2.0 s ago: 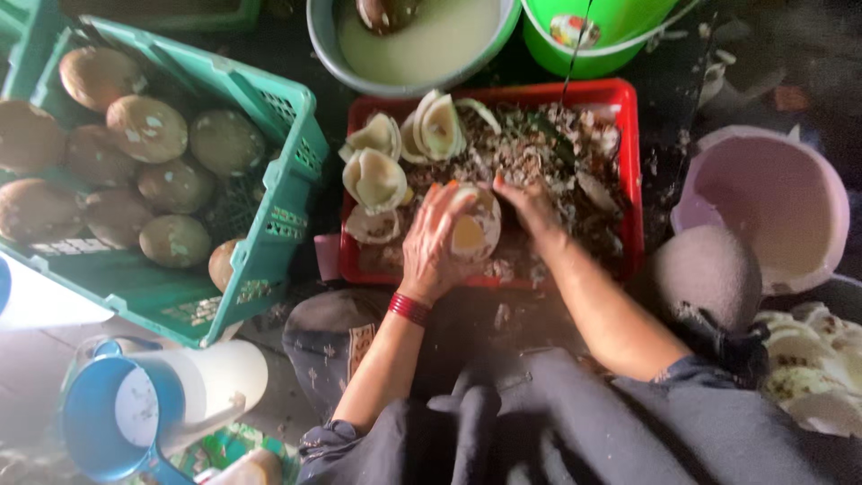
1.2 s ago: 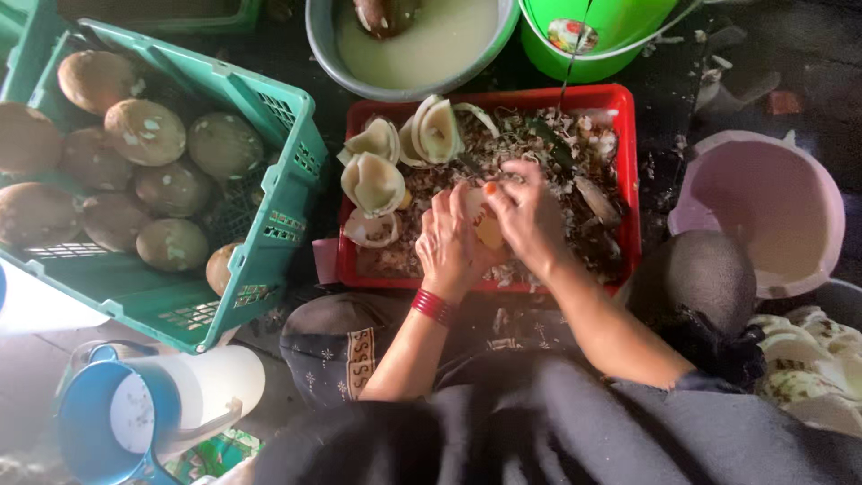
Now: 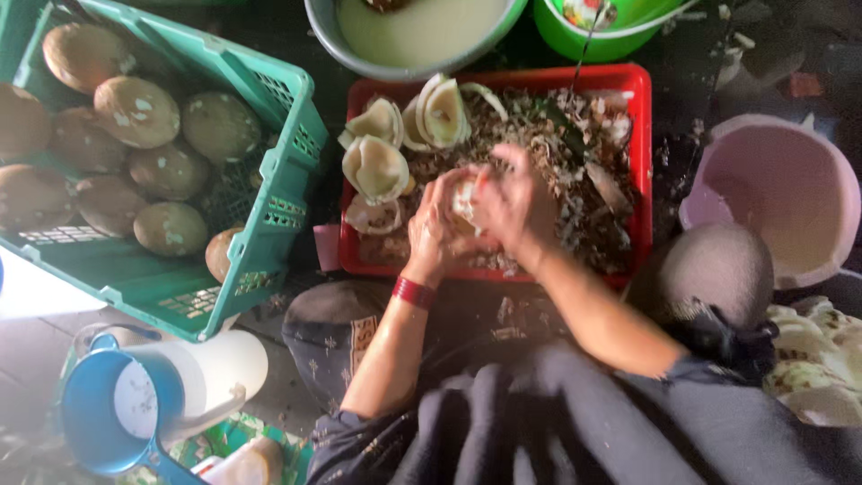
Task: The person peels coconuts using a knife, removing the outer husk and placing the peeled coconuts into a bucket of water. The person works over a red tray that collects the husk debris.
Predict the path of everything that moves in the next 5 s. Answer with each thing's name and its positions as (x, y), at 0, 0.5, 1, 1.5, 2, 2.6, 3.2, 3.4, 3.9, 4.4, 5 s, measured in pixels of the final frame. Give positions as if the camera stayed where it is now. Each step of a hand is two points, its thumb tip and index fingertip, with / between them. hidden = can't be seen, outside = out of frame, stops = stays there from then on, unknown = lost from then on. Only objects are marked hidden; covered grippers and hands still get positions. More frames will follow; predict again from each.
white peeled coconut: (467, 203) (480, 224) (472, 227) (470, 208) (474, 207) (464, 203) (476, 215) (470, 205) (480, 208) (469, 201) (472, 213)
dark-handled metal peeler: (438, 188) (467, 170) (491, 189) (478, 154) (487, 150) (480, 163) (474, 176) (471, 181) (485, 154) (466, 173) (465, 175)
left hand: (496, 240)/(459, 173) (496, 254)/(469, 182) (490, 254)/(462, 189) (491, 243)/(457, 180) (498, 247)/(468, 171) (493, 233)/(460, 172) (489, 252)/(474, 181) (488, 210)/(461, 169) (505, 241)/(464, 176) (489, 217)/(451, 154) (503, 235)/(462, 181)
right hand: (479, 175)/(477, 176) (489, 157)/(483, 160) (472, 177)/(464, 180) (483, 179)/(475, 186) (498, 172)/(489, 180) (473, 171)/(479, 172) (501, 159)/(496, 160) (473, 203)/(484, 192) (490, 174)/(502, 172) (485, 175)/(490, 172) (476, 174)/(478, 161)

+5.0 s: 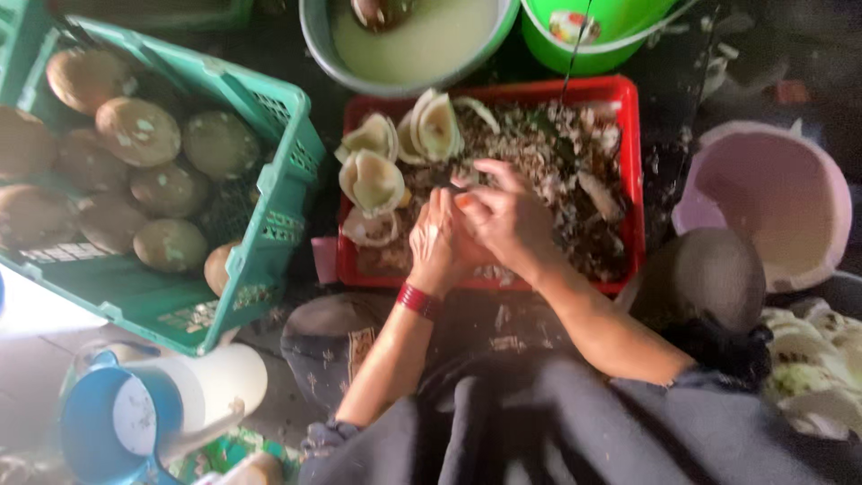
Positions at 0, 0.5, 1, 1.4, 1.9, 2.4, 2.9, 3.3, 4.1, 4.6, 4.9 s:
white peeled coconut: (467, 225) (466, 219) (459, 216) (467, 224) (469, 218) (466, 220) (468, 225) (417, 201) (412, 201) (431, 198) (432, 191)
wooden-handled knife: (582, 172) (582, 172) (582, 172) (582, 172) (582, 172) (582, 172) (582, 172) (583, 176) (414, 258) (444, 254) (433, 258)
dark-handled metal peeler: (461, 190) (486, 174) (431, 199) (493, 158) (470, 181) (492, 154) (520, 182) (539, 209) hidden hidden hidden
left hand: (496, 246)/(458, 196) (480, 248)/(435, 191) (486, 240)/(448, 197) (492, 258)/(457, 194) (493, 248)/(443, 189) (488, 250)/(433, 198) (491, 265)/(449, 192) (416, 221)/(383, 173) (350, 203)/(403, 171) (357, 187)/(420, 167) (379, 206)/(405, 167)
right hand: (471, 190)/(472, 177) (494, 189)/(489, 188) (460, 205)/(465, 192) (494, 185)/(484, 188) (470, 191)/(476, 185) (496, 181)/(486, 189) (536, 176)/(526, 168) (582, 171)/(596, 173) (482, 248)/(479, 253) (476, 241)/(493, 236) (476, 256)/(476, 269)

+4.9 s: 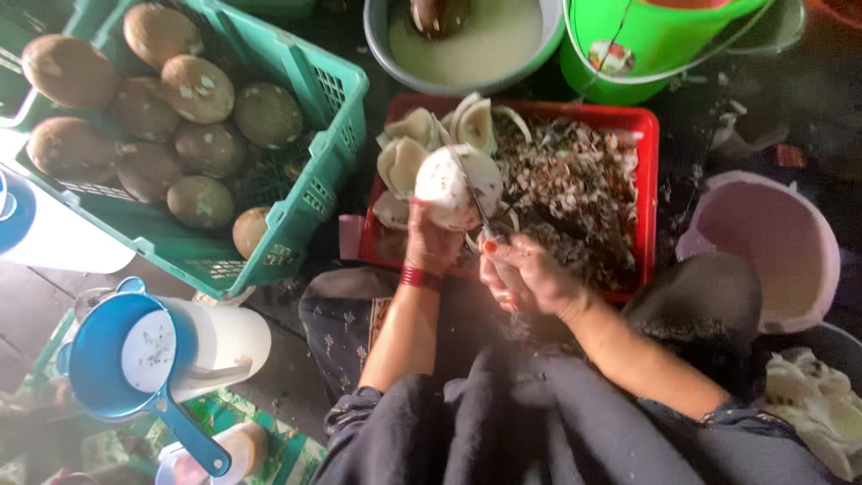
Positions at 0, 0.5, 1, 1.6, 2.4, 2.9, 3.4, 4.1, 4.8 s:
white peeled coconut: (458, 187) (427, 182) (445, 199) (405, 178) (458, 208) (467, 213) (504, 212) (455, 240) (495, 206)
wooden-handled knife: (482, 216) (508, 174) (473, 239) (504, 208) (480, 224) (489, 207) (515, 187) (546, 164) (546, 164)
left hand: (408, 192)/(435, 163) (379, 192)/(420, 164) (397, 182)/(429, 168) (356, 205)/(388, 171) (414, 196)/(429, 171) (451, 225)/(446, 177) (464, 203)/(488, 186) (420, 216)/(446, 206) (463, 222)/(459, 178)
right hand: (496, 248)/(494, 263) (522, 229)/(505, 226) (477, 240)/(481, 245) (506, 231)/(496, 227) (483, 240)/(487, 244) (517, 236)/(515, 226) (510, 251)/(520, 164) (577, 230)/(547, 178) (505, 222)/(498, 215)

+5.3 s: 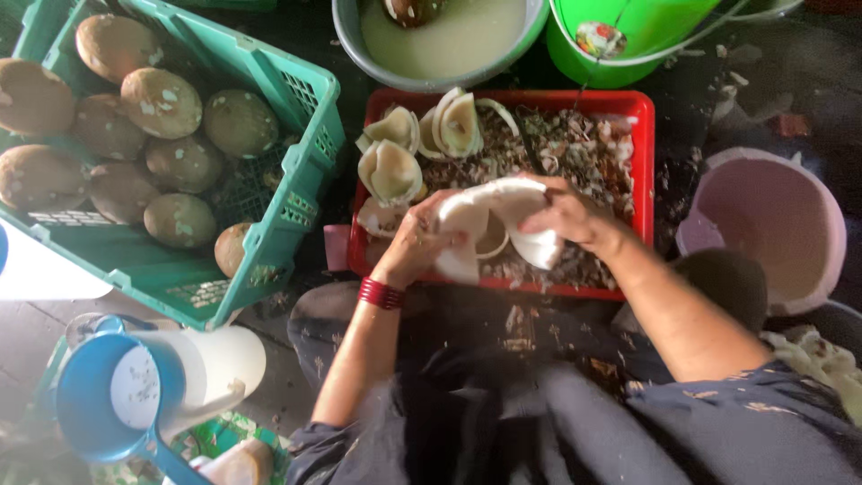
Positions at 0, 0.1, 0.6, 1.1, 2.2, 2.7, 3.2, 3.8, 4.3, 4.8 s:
white peeled coconut: (496, 222) (501, 219) (453, 51) (448, 65) (488, 18) (658, 118) (851, 394) hidden hidden hidden
wooden-handled knife: (535, 151) (535, 151) (535, 151) (535, 151) (535, 151) (535, 151) (535, 151) (547, 188) (583, 143) (583, 143)
left hand: (466, 239)/(468, 200) (451, 244)/(463, 207) (420, 72)/(412, 36) (417, 40)/(416, 22) (402, 64)/(388, 49) (536, 158)/(512, 110) (405, 162)/(392, 140) (343, 178)/(325, 164) (366, 166)/(348, 150) (423, 6)/outside
right hand: (519, 228)/(511, 204) (542, 220)/(518, 185) (469, 37)/outside (464, 57)/(459, 14) outside/(496, 10) (673, 132)/(660, 107) outside (560, 225)/(535, 198) (542, 215)/(523, 182) (535, 224)/(531, 181)

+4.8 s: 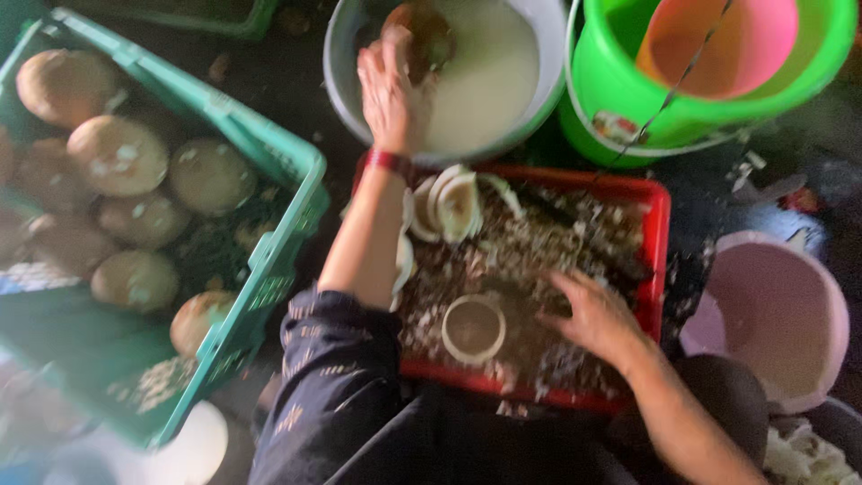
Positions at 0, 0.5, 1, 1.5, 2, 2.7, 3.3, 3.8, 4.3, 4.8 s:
wet brown coconut: (418, 40) (418, 58) (409, 53) (469, 247) (483, 316) (493, 319) (468, 317) (477, 301) (495, 311) (493, 315)
dark-handled metal peeler: (491, 270) (491, 270) (491, 270) (570, 213) (507, 273) (518, 298) (440, 308) (480, 304) (512, 291) (514, 277)
left hand: (433, 76)/(403, 19) (409, 52)/outside (401, 19)/(375, 11) (488, 297)/(450, 206) (514, 357)/(462, 282) (513, 365)/(469, 287) (504, 327)/(466, 275) (512, 333)/(472, 266) (510, 356)/(490, 285) (514, 357)/(490, 287)
right hand: (537, 320)/(536, 269) (540, 318)/(536, 276) (536, 302)/(541, 263) (576, 256)/(556, 231) (527, 293)/(504, 280) (494, 280)/(481, 282) (512, 302)/(497, 295) (501, 301)/(499, 277) (497, 261)/(484, 269) (514, 259)/(502, 264)

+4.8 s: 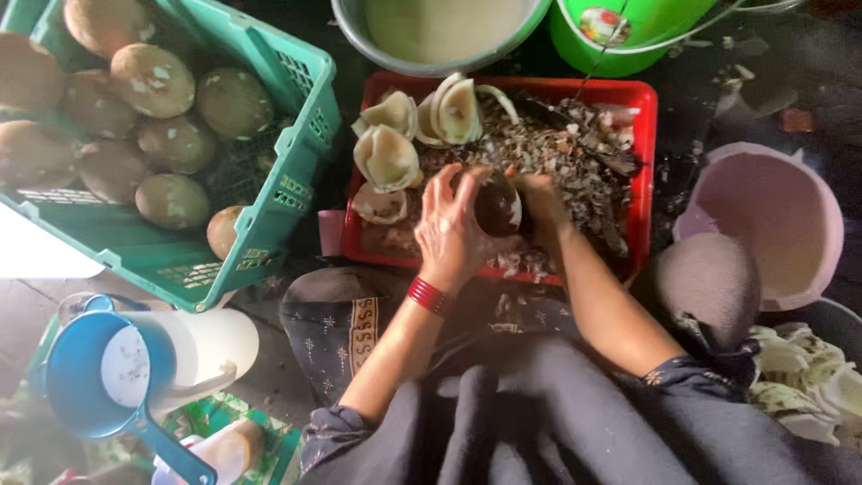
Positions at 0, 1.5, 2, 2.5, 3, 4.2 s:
wooden-handled knife: (593, 140) (586, 133) (585, 146) (583, 101) (595, 116) (595, 116)
dark-handled metal peeler: (512, 175) (553, 188) (553, 188) (553, 188) (553, 188) (498, 175)
left hand: (512, 242)/(487, 169) (504, 247)/(486, 170) (503, 246)/(485, 173) (503, 248)/(478, 176) (511, 239)/(465, 168) (484, 218)/(480, 151)
right hand: (514, 174)/(503, 179) (606, 149)/(597, 134) (596, 167)/(592, 141) (611, 115)/(578, 99) (541, 157)/(564, 141) (495, 198)/(497, 192)

